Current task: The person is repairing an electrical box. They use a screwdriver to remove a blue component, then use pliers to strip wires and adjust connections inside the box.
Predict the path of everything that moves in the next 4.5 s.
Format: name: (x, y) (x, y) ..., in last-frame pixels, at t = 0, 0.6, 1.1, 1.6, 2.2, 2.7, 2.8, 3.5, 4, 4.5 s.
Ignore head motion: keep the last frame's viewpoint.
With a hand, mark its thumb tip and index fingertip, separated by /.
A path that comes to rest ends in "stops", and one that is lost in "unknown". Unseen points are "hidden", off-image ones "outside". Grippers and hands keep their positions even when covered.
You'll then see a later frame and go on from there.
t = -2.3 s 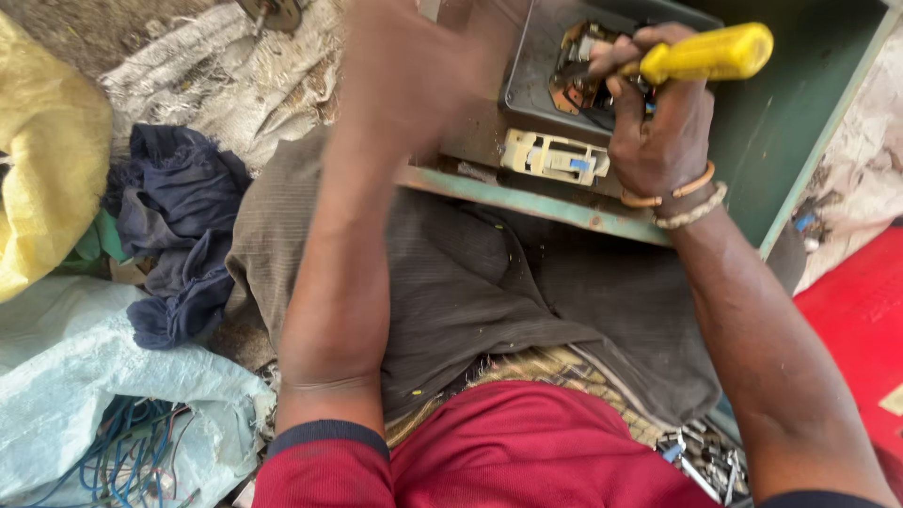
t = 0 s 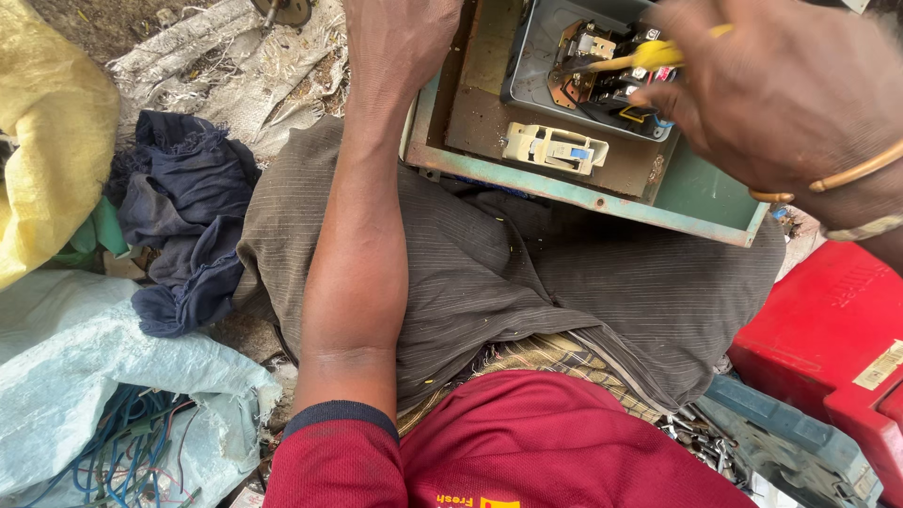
yellow-handled screwdriver: (649, 55) (661, 76) (669, 81) (663, 80) (629, 61) (632, 54) (630, 53) (630, 50) (618, 62) (620, 60)
left hand: outside/(440, 2) outside/(439, 14) outside/(435, 20) outside (581, 68)/(583, 63) (579, 67)/(583, 60) (581, 68)/(585, 58) (581, 65)/(584, 62) (594, 72)/(590, 61) (603, 81)/(601, 55)
right hand: (661, 78)/(712, 39) (671, 73)/(733, 84) (675, 90)/(733, 97) (650, 88)/(718, 95) (631, 80)/(685, 60) (636, 69)/(688, 60) (634, 72)/(691, 66) (632, 67)/(693, 61) (633, 55)/(639, 55) (638, 107)/(639, 75)

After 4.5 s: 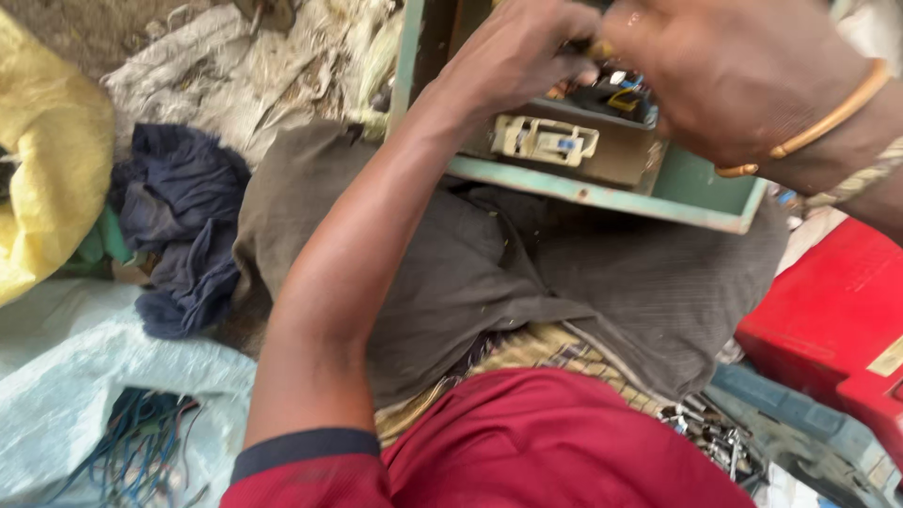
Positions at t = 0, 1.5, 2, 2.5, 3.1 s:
yellow-handled screwdriver: (607, 47) (612, 30) (607, 33) (623, 34) (605, 41)
left hand: (594, 68)/(590, 43) (579, 62)/(573, 53) (585, 69)/(580, 59) (590, 64)/(582, 54) (584, 62)/(581, 44)
right hand: (622, 95)/(621, 62) (626, 56)/(640, 29) (635, 63)/(636, 21) (628, 65)/(625, 49) (648, 72)/(624, 37)

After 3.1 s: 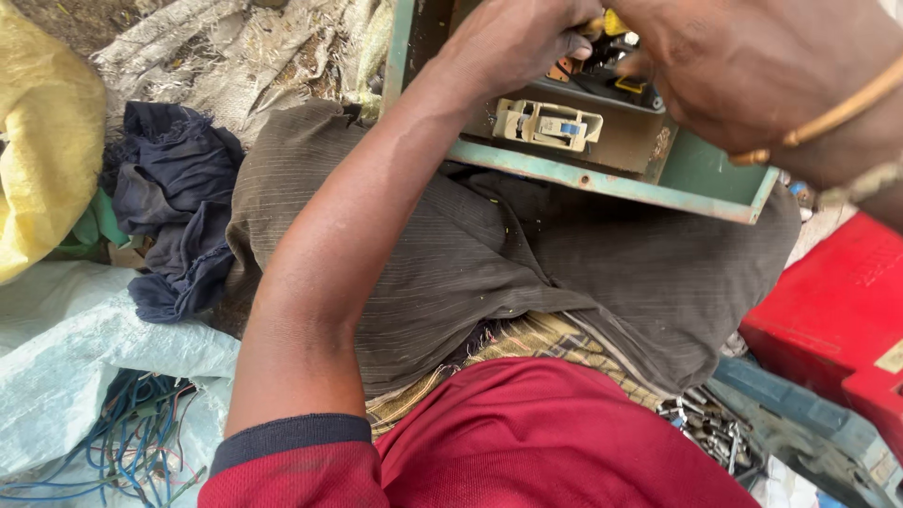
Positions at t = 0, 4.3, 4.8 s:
yellow-handled screwdriver: (612, 21) (589, 27) (681, 6)

